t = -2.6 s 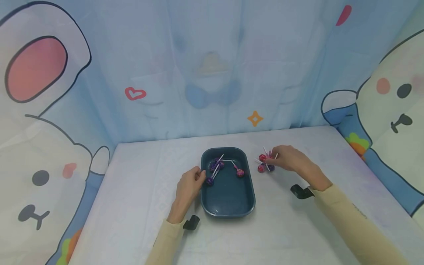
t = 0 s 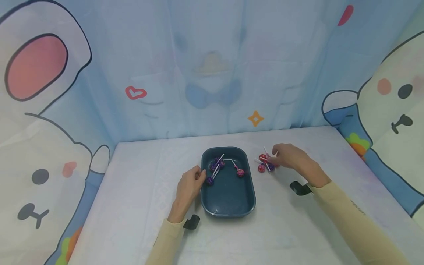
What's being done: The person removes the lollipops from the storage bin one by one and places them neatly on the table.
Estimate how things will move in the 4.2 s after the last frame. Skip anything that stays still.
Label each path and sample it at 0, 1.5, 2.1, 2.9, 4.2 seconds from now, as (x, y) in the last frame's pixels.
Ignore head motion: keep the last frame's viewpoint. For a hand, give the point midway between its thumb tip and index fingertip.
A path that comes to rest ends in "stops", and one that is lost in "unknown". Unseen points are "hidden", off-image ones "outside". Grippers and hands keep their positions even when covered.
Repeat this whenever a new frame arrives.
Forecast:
right hand: (281, 157) (245, 158) (229, 166) (224, 177) (222, 179)

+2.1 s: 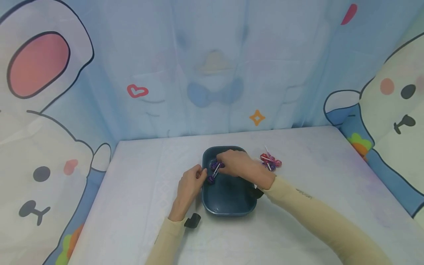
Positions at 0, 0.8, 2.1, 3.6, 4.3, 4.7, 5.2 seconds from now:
purple lollipop: (211, 179) (211, 179) (211, 176) (230, 160) (256, 161) (265, 167) (271, 176)
right hand: (230, 166) (225, 177) (223, 178) (240, 160) (265, 163) (276, 169) (279, 177)

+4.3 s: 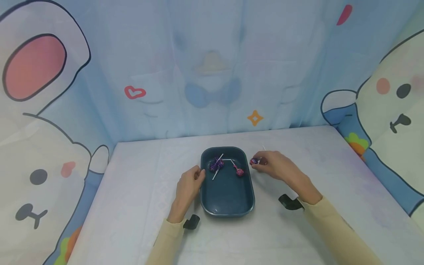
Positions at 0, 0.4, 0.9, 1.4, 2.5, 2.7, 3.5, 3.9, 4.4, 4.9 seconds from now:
purple lollipop: (254, 161) (263, 168) (269, 176) stops
right hand: (263, 163) (275, 169) (278, 177) (278, 177) (275, 163) (270, 162) (255, 156) (245, 155) (232, 158) (226, 164)

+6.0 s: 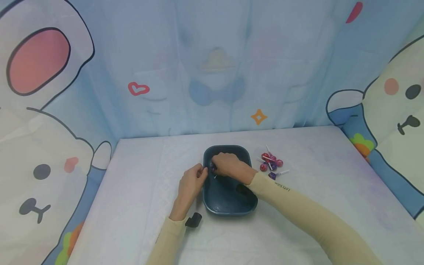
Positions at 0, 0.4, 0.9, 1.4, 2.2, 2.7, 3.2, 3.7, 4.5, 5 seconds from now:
purple lollipop: (213, 167) (213, 167) (212, 168) (216, 165) (224, 158) (234, 159) (248, 159) (258, 168) (274, 185) (274, 185)
right hand: (227, 169) (226, 169) (225, 170) (226, 166) (234, 160) (245, 160) (258, 160) (268, 170) (283, 185) (284, 184)

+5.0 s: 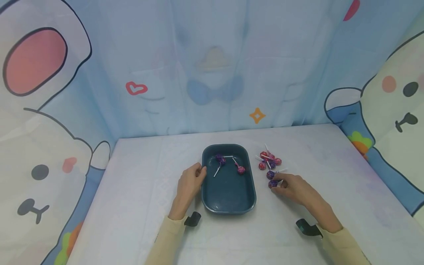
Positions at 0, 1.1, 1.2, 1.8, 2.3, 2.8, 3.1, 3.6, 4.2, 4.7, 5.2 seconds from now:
right hand: (282, 183) (270, 161) (268, 159) (247, 152) (235, 152) (231, 159) (229, 160) (227, 161) (226, 159) (226, 156) (234, 153)

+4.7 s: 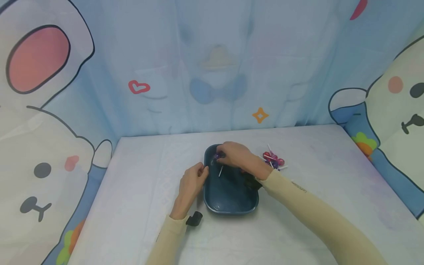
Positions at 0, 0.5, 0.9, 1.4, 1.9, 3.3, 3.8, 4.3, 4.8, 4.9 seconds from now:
purple lollipop: (219, 155) (226, 151) (237, 150) (252, 156) (266, 164) (281, 173) stops
right hand: (229, 156) (237, 153) (247, 152) (262, 157) (274, 164) (291, 173) (292, 173) (291, 172) (291, 165) (290, 164)

